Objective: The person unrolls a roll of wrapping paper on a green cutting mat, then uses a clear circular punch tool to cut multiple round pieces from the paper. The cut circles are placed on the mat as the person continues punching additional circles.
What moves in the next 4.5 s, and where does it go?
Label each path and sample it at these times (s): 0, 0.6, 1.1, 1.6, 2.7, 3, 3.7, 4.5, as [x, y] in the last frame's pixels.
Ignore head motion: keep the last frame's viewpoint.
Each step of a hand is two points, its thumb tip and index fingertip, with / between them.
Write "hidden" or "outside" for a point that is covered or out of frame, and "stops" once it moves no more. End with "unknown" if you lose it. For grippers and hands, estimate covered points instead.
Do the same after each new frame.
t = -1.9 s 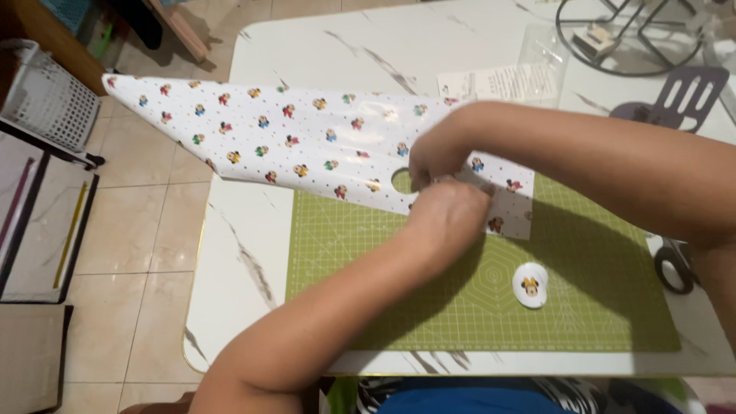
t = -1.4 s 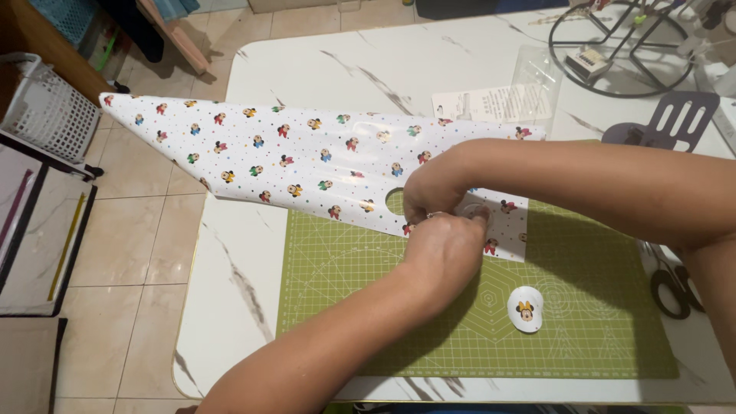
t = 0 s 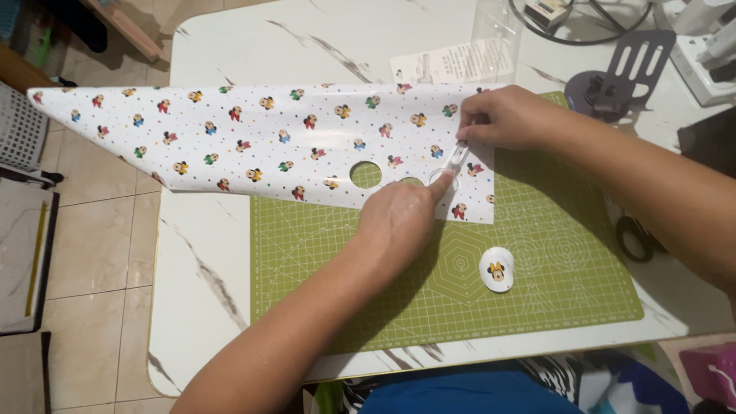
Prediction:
clear circle cutter arm: [455, 159] [479, 196] [441, 227] [451, 211] [548, 179] [551, 185] hidden hidden
clear round cutter base: [443, 183] [443, 183] [443, 183] [443, 183] [452, 178] [450, 174] [422, 160] [424, 172]
paper circle with green-bow Minnie: hidden hidden hidden hidden [451, 174] [451, 174] [456, 174] [481, 138]
left hand: [423, 209]/[449, 170] [420, 203]/[450, 169] [428, 189]/[450, 176] [405, 173]/[422, 154] [462, 190]/[454, 162] [454, 164]/[451, 156] [419, 149]/[427, 139] [429, 160]/[437, 155]
right hand: [463, 138]/[466, 133] [496, 201]/[511, 203] [461, 197]/[473, 193] [466, 172]/[463, 163] [540, 135]/[537, 129] [543, 145]/[542, 135] [459, 192]/[461, 170] [484, 145]/[481, 121]

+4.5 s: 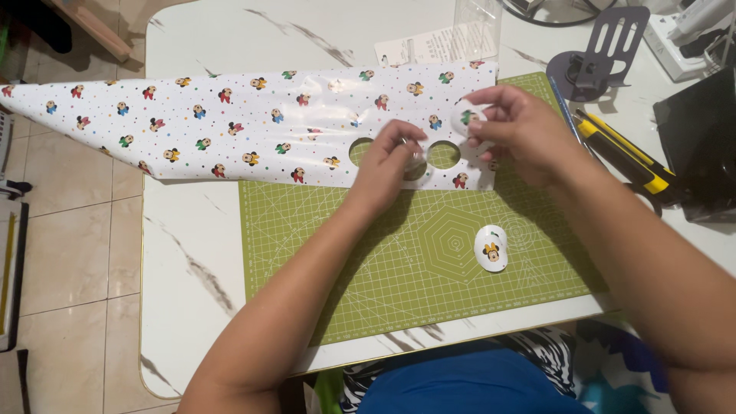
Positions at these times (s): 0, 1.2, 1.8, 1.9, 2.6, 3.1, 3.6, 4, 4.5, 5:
Minnie Mouse wrapping paper: [287, 121] [287, 121] [287, 121] [287, 121] [291, 114] [265, 125] stops
clear round cutter base: [413, 153] hidden [470, 211] [480, 207] [529, 182] [503, 158] [451, 158] stops
paper circle with green-bow Minnie: [467, 118] [469, 176] [489, 241] stops
left hand: [416, 143]/[424, 138] [456, 172]/[442, 179] [474, 203]/[481, 168] [483, 205]/[479, 167] [445, 170]/[433, 165] [418, 185]/[407, 180] [404, 189]/[419, 151] [423, 188]/[422, 150] [444, 180]/[435, 148] [445, 181]/[435, 149]
right hand: [470, 125]/[466, 102] [487, 185]/[499, 185] [507, 230]/[521, 195] [497, 236]/[495, 188] [530, 192]/[541, 191] [514, 171]/[520, 169] [471, 152]/[477, 154] [478, 183]/[476, 174] [553, 150]/[569, 136] [488, 141]/[477, 129]

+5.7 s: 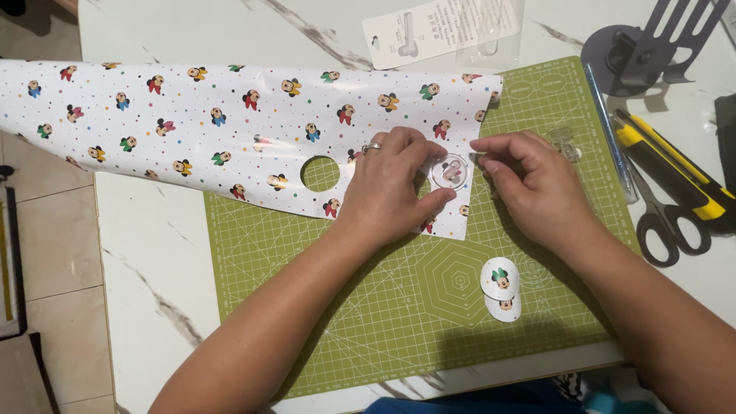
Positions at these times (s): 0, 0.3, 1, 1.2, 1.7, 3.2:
clear round cutter base: [449, 171] [450, 171] [449, 173] [449, 174] [450, 170] [435, 159]
left hand: [448, 199]/[438, 157] [448, 199]/[438, 157] [447, 199]/[437, 157] [448, 198]/[436, 157] [448, 198]/[438, 156] [450, 161]/[443, 150]
right hand: [487, 165]/[477, 148] [487, 166]/[477, 149] [493, 183]/[459, 163] [495, 179]/[461, 163] [509, 159]/[501, 134] [498, 181]/[450, 158]

